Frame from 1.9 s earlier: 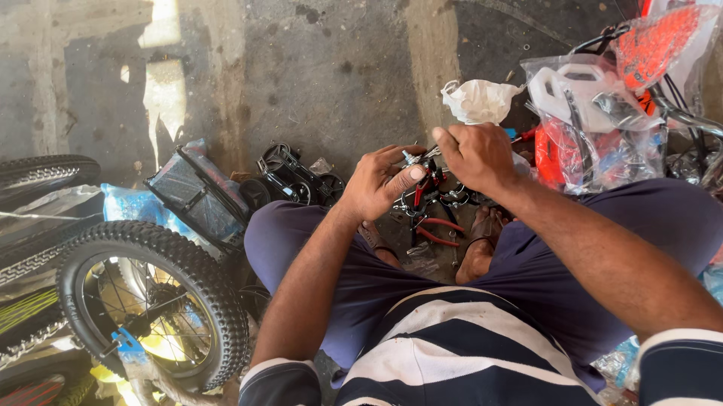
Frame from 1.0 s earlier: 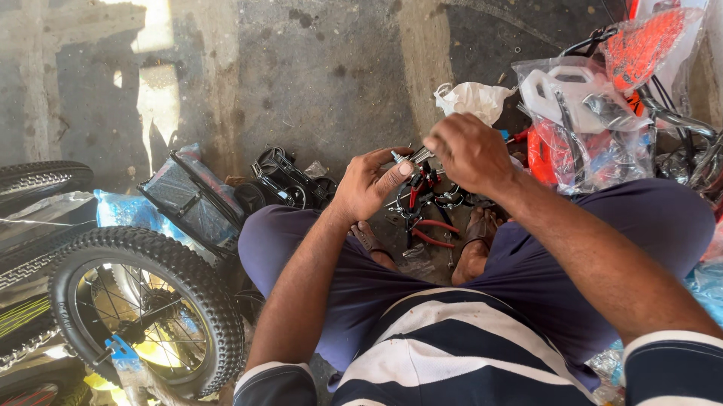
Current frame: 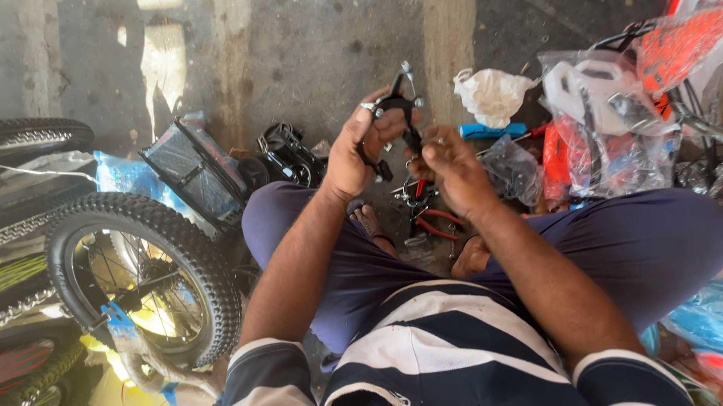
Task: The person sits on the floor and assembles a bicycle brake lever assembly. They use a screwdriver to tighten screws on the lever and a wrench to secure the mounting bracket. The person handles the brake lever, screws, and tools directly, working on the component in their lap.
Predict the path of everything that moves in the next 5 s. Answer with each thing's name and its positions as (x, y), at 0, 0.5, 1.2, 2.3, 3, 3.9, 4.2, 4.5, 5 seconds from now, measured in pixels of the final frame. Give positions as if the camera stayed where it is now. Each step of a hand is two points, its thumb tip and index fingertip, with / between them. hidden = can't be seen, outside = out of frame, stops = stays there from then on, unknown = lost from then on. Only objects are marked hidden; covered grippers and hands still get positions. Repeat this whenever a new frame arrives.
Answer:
black caliper brake: (394, 107) (408, 150) (378, 100) (373, 102) (372, 107) (371, 110) (374, 106) (370, 109) (413, 119)
red-handled pliers: (433, 222) (433, 222) (426, 215) (438, 206) (435, 204) (429, 213) (424, 209) (422, 213) (440, 201)
left hand: (364, 110)/(394, 89) (403, 149)/(419, 122) (378, 110)/(379, 109) (381, 97)/(383, 90) (356, 85)/(383, 86) (373, 95)/(374, 81) (379, 92)/(376, 79) (375, 96)/(373, 82) (425, 141)/(419, 107)
right hand: (431, 152)/(424, 139) (419, 166)/(409, 151) (438, 216)/(437, 210) (428, 217)/(428, 209) (444, 198)/(455, 191) (435, 210)/(437, 214) (432, 215)/(434, 217) (432, 218)/(435, 220) (456, 145)/(456, 148)

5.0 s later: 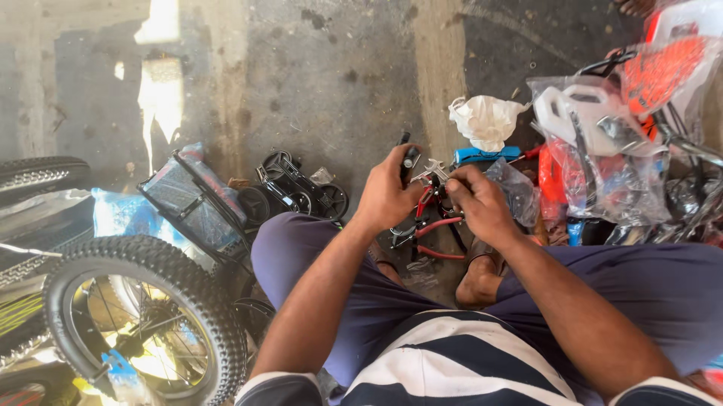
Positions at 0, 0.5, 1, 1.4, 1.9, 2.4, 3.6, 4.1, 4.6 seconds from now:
black caliper brake: (408, 161) (430, 178) (439, 197) (433, 198) (429, 184) (431, 180) (430, 191) (434, 188) (441, 190)
small silver wrench: (438, 171) (445, 189) (466, 208) (454, 210) (464, 190) (446, 186) (445, 198) (448, 194) (454, 201)
left hand: (421, 184)/(414, 150) (430, 207)/(436, 169) (437, 225)/(448, 174) (426, 189)/(444, 183) (423, 172)/(440, 173) (429, 178)/(442, 183) (433, 177)/(432, 176) (436, 179)/(436, 176) (440, 182)/(438, 179)
right hand: (450, 184)/(449, 185) (447, 196)/(451, 193) (458, 210)/(459, 181) (451, 198)/(453, 178) (470, 194)/(468, 183) (464, 181)/(460, 181) (448, 201)/(449, 200) (449, 197)/(465, 194) (445, 198)/(458, 205)

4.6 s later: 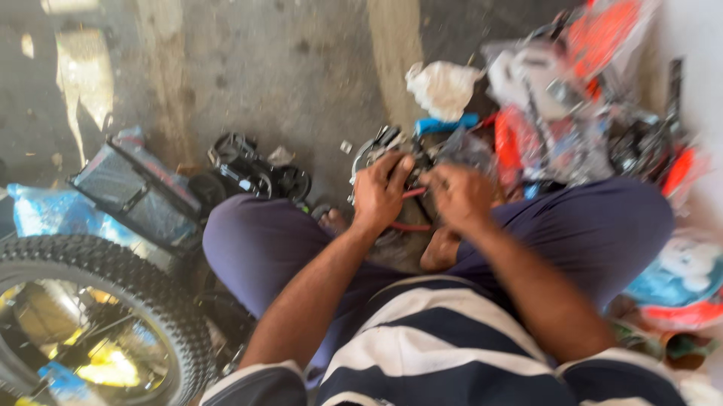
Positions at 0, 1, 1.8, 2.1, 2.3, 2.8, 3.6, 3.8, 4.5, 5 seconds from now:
black caliper brake: (413, 167) (414, 147) (415, 172) (423, 197) (419, 181) (410, 181) (402, 158) (403, 159) (406, 169) (405, 172)
small silver wrench: (427, 177) hidden hidden (443, 196) (438, 202) (426, 192) (420, 159) (419, 165) (421, 177) (417, 185)
left hand: (411, 160)/(409, 157) (399, 150)/(413, 150) (406, 160)/(417, 175) (426, 187)/(431, 209) (414, 170)/(424, 205) (400, 160)/(423, 174) (400, 153)/(417, 165) (401, 155)/(414, 166) (406, 159)/(413, 167) (410, 165)/(411, 175)
right hand: (418, 175)/(431, 181) (412, 169)/(407, 166) (424, 181)/(424, 181) (444, 212)/(449, 190) (439, 202)/(430, 181) (423, 190)/(427, 171) (430, 167)/(432, 170) (430, 164)/(436, 165) (420, 175)/(428, 167) (413, 187)/(417, 190)

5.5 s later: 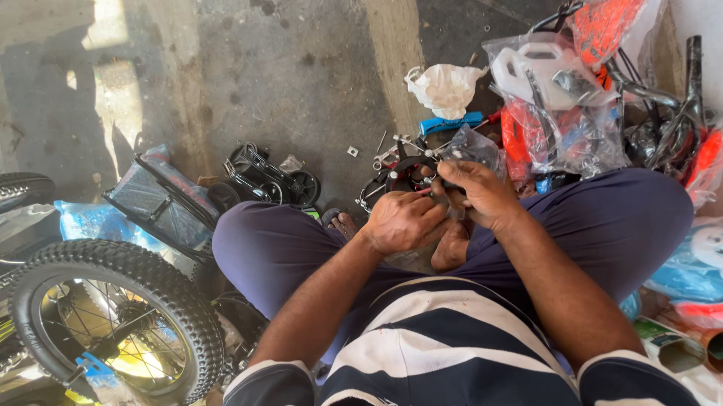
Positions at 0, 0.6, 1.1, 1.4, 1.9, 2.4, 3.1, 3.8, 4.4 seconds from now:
black caliper brake: (413, 167) (414, 161) (345, 139) (341, 123) (335, 110) (332, 103) (331, 122) (336, 123) (350, 125)
small silver wrench: (452, 187) (460, 168) (401, 216) hidden hidden hidden hidden hidden hidden
red-handled screwdriver: (487, 121) (487, 121) (487, 121) (487, 121) (487, 121) (487, 121) (487, 121) (429, 174) (417, 178)
red-handled pliers: (411, 220) (411, 220) (411, 220) (394, 218) (399, 229) stops
left hand: (453, 226)/(440, 214) (409, 167)/(404, 155) (355, 147)/(337, 140) (354, 131)/(338, 130) (343, 128)/(330, 121) (297, 112)/(326, 115) (301, 123)/(328, 128) (343, 125)/(327, 134) (367, 134)/(343, 133)
right hand: (449, 164)/(431, 172) (441, 173)/(427, 172) (403, 227)/(407, 224) (402, 228)/(403, 219) (388, 172)/(397, 157) (399, 184)/(405, 180) (397, 181)/(384, 168) (446, 177)/(454, 172) (418, 192)/(411, 169)

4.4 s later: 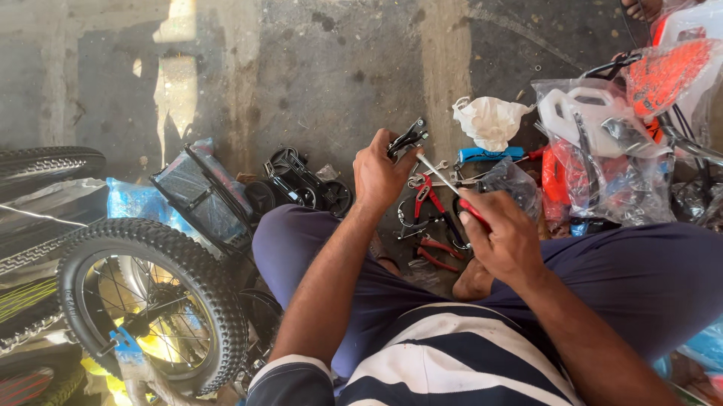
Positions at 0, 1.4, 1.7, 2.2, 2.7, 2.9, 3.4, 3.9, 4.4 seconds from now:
black caliper brake: (406, 139) (432, 139) (436, 154) (461, 141) (453, 151) (449, 153) (437, 166) (398, 151) (396, 148)
red-handled screwdriver: (461, 200) (432, 199) (483, 171) (461, 183) (454, 185) (455, 188) (451, 187) (428, 194) (434, 195)
left hand: (421, 150)/(397, 145) (427, 149)/(406, 148) (434, 160)/(418, 161) (406, 150)/(416, 157) (397, 154)/(405, 175) (404, 160)/(409, 178) (426, 172)/(415, 157) (408, 159)/(386, 150) (407, 152)/(387, 152)
right hand: (465, 215)/(463, 191) (440, 210)/(438, 194) (472, 176)/(483, 170) (462, 169)/(449, 172) (446, 181)/(442, 176) (447, 183)/(442, 179) (439, 189)/(433, 185) (431, 207)/(425, 184) (440, 194)/(426, 186)

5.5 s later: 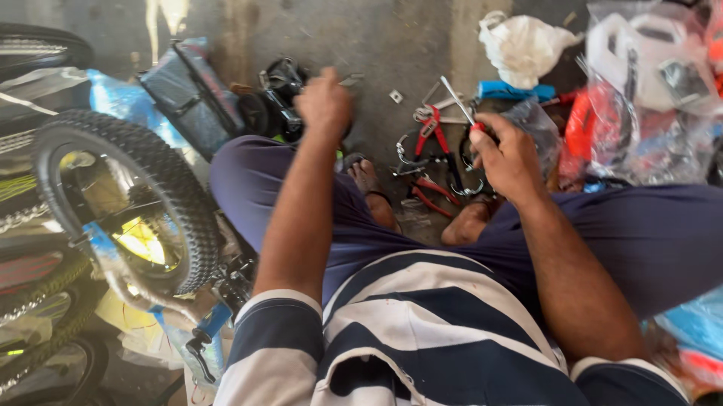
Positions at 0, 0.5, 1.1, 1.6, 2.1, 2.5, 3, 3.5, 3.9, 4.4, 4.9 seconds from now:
black caliper brake: (339, 88) (283, 101) stops
black caliper brake: (411, 160) (412, 158) (422, 138) (458, 110) (469, 128) (486, 153) (486, 160) (487, 163) (470, 127) (450, 119) (449, 123)
red-handled screwdriver: (474, 125) (510, 116) (500, 125) (507, 141) (521, 147) (525, 133) (514, 131) (530, 135) (554, 171) (509, 178) (497, 178)
left hand: (338, 84)/(332, 80) (418, 175)/(415, 168) (438, 124)/(427, 128) (415, 87)/(419, 86) (449, 122)/(480, 131) (487, 181)/(489, 129) (484, 198)/(486, 137) (485, 206)/(483, 139) (455, 137)/(467, 111) (456, 135)/(460, 118) (453, 135)/(460, 116)
right hand: (473, 134)/(473, 121) (500, 119)/(513, 106) (476, 120)/(479, 118) (477, 143)/(471, 135) (496, 143)/(493, 144) (524, 126)/(530, 119) (516, 129)/(529, 136) (518, 127)/(523, 141) (551, 164)/(549, 139) (511, 192)/(513, 168) (502, 200)/(496, 176)

